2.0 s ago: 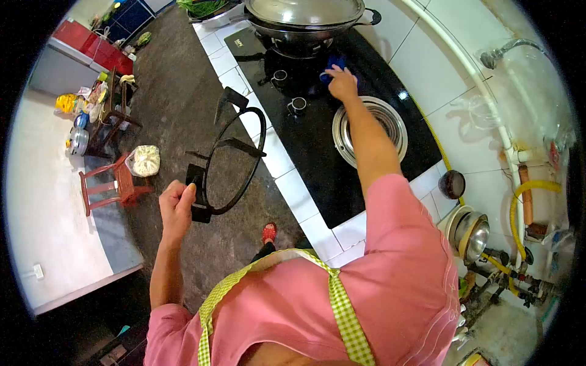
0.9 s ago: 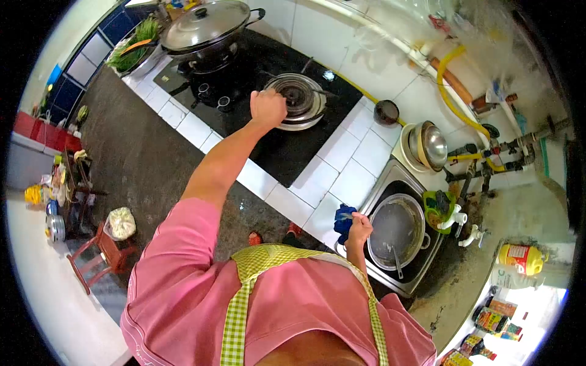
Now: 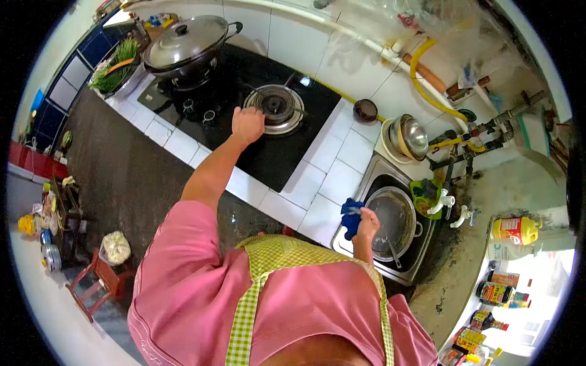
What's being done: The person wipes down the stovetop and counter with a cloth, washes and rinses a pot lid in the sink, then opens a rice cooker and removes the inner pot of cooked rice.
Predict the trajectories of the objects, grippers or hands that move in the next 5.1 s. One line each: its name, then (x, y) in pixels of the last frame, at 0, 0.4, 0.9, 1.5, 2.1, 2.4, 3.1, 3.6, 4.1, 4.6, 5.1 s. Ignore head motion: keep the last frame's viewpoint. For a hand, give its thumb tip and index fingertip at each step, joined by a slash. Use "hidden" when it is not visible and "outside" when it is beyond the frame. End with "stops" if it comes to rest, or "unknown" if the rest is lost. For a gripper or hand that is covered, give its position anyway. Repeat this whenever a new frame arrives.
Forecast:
blue cleaning cloth: (352, 217) (348, 228) (347, 204) (317, 88) (262, 13) (285, 13) (382, 56) (382, 41) (336, 36) (384, 74) (357, 76)
clear plastic bag: (344, 51) (344, 51) (344, 51) (344, 51) (355, 28) (337, 113) (344, 157) (340, 144) (345, 183) (350, 190) (350, 190)
left hand: (263, 117)/(257, 119) (259, 115)/(255, 118) (356, 178)/(364, 195) (321, 80)/(320, 79) (268, 10)/(260, 7) (291, 13)/(284, 6) (385, 50)/(382, 44) (375, 45)/(379, 40) (350, 41)/(347, 36) (384, 87)/(384, 86) (350, 84)/(350, 84)
right hand: (362, 210)/(361, 208) (368, 224)/(358, 216) (366, 190)/(359, 185) (381, 169)/(382, 166) (351, 34)/(347, 38) (357, 123)/(354, 119) (361, 168)/(361, 167) (356, 162)/(356, 161) (358, 192)/(357, 187) (366, 201)/(366, 199) (366, 202)/(366, 201)

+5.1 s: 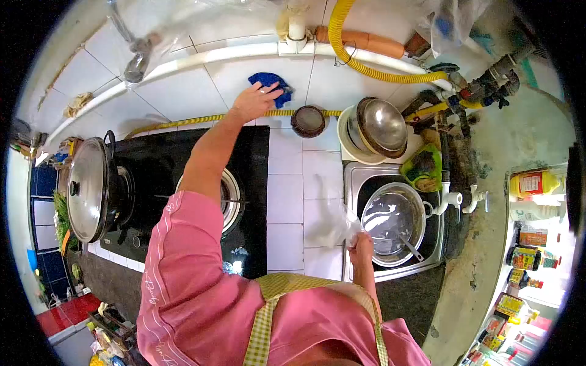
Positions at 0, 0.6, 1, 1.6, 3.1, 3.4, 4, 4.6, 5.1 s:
blue cleaning cloth: (272, 88) (220, 81) (256, 79) (227, 48) (216, 185) (243, 188) (217, 242) stops
clear plastic bag: (336, 224) (332, 221) (318, 218) (318, 225) (214, 68) (254, 96) (247, 119) (229, 69) (209, 58)
left hand: (269, 106)/(269, 104) (217, 90)/(222, 84) (249, 94)/(251, 91) (234, 54)/(227, 50) (186, 146)/(195, 151) (218, 150)/(233, 153) (190, 213)/(205, 216) (191, 217)/(205, 220) (189, 217)/(204, 216)
right hand: (358, 232)/(357, 233) (355, 228)/(354, 227) (336, 225)/(333, 222) (331, 226)/(328, 221) (239, 41)/(241, 23) (267, 67)/(263, 48) (254, 118)/(260, 112) (211, 46)/(241, 43) (212, 41)/(232, 33)

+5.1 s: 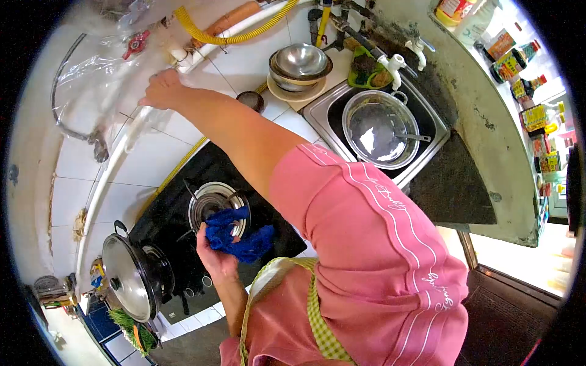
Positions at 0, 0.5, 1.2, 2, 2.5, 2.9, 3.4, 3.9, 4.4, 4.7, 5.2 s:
blue cleaning cloth: (236, 235) (272, 207) (454, 105) (446, 110) (440, 110) (449, 102) (462, 97) (450, 95) (436, 86) (472, 93) (453, 103)
clear plastic bag: (148, 114) (168, 111) stops
left hand: (200, 225)/(211, 218) (245, 188)/(258, 180) (453, 106)/(450, 102) (446, 93)/(443, 101) (445, 125)/(431, 91) (438, 90)/(427, 97) (467, 92)/(463, 87) (458, 103)/(447, 91) (442, 97)/(432, 95) (475, 90)/(479, 102) (475, 111)/(471, 109)
right hand: (142, 102)/(151, 89) (258, 185)/(243, 164) (458, 110)/(450, 88) (451, 98)/(443, 95) (434, 97)/(431, 95) (451, 89)/(447, 80) (464, 77)/(463, 69) (445, 74)/(441, 71) (441, 75)/(434, 69) (480, 86)/(459, 71) (474, 81)/(471, 79)

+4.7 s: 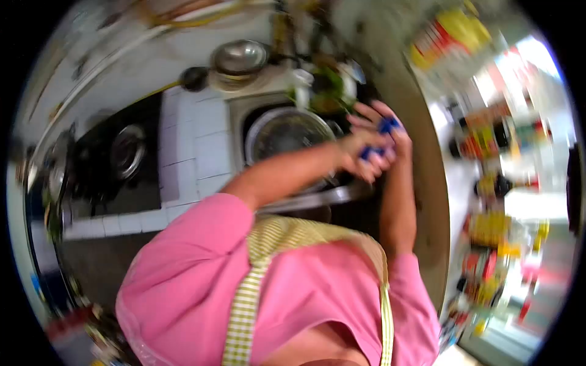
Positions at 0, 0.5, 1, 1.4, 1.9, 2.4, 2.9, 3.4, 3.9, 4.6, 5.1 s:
blue cleaning cloth: (381, 137) (368, 149) (360, 157) (324, 153) (171, 212) (123, 252) (121, 256) (133, 260) (127, 248) (126, 242) (106, 236)
left hand: (388, 135)/(386, 153) (393, 169)/(391, 166) (353, 164)/(345, 152) (317, 153)/(319, 157) (170, 221)/(191, 234) (135, 260)/(147, 255) (112, 257)/(105, 244) (106, 247)/(86, 224) (117, 248)/(111, 238) (105, 226)/(104, 220) (102, 217)/(97, 209)
right hand: (395, 131)/(378, 106) (393, 125)/(388, 120) (363, 139)/(359, 137) (340, 139)/(340, 142) (168, 196)/(168, 192) (122, 235)/(120, 225) (125, 238)/(117, 219) (124, 217)/(131, 222) (124, 213)/(120, 199) (116, 203)/(114, 209) (108, 212)/(109, 218)

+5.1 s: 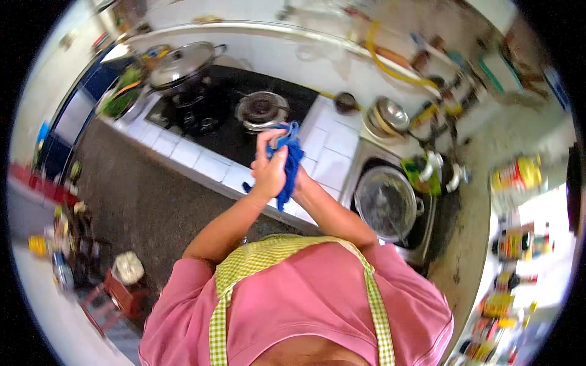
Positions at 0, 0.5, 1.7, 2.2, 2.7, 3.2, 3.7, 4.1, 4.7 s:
blue cleaning cloth: (287, 163) (322, 157) (429, 149) hidden hidden hidden hidden hidden hidden
left hand: (283, 145)/(283, 134) (330, 133)/(322, 128) (271, 234)/(265, 233) (203, 290)/(207, 297) (167, 275)/(169, 280) (112, 238)/(114, 240) (86, 224)/(88, 226) (73, 171)/(74, 173) (72, 162)/(72, 164)
right hand: (271, 145)/(255, 150) (330, 146)/(326, 141) (383, 109)/(381, 105) (204, 207)/(203, 205) (208, 200)/(213, 202) (107, 170)/(109, 171) (127, 160)/(129, 160) (115, 152)/(117, 152) (92, 112)/(94, 113)

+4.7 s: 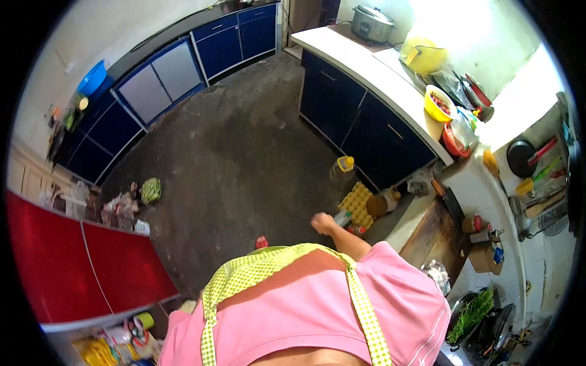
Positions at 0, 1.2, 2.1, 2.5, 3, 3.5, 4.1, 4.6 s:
round metal rice cooker lid: (374, 14) (374, 14) (376, 6) (371, 41) (365, 60) stops
metal inner pot with cooked rice and paddle: hidden hidden hidden (372, 14) (372, 14) (372, 18) (374, 16) outside
left hand: (207, 286)/(208, 290) outside (375, 1)/(375, 1) (367, 33)/(368, 38) (349, 19)/(347, 21) (367, 8)/(361, 8) (366, 6)/(363, 6) outside
right hand: (313, 223)/(315, 227) (346, 58)/(345, 60) (349, 50)/(351, 54) (373, 47)/(373, 53) (380, 64)/(387, 70) (389, 20)/(391, 26) (388, 23)/(390, 25) (389, 3)/(393, 3)

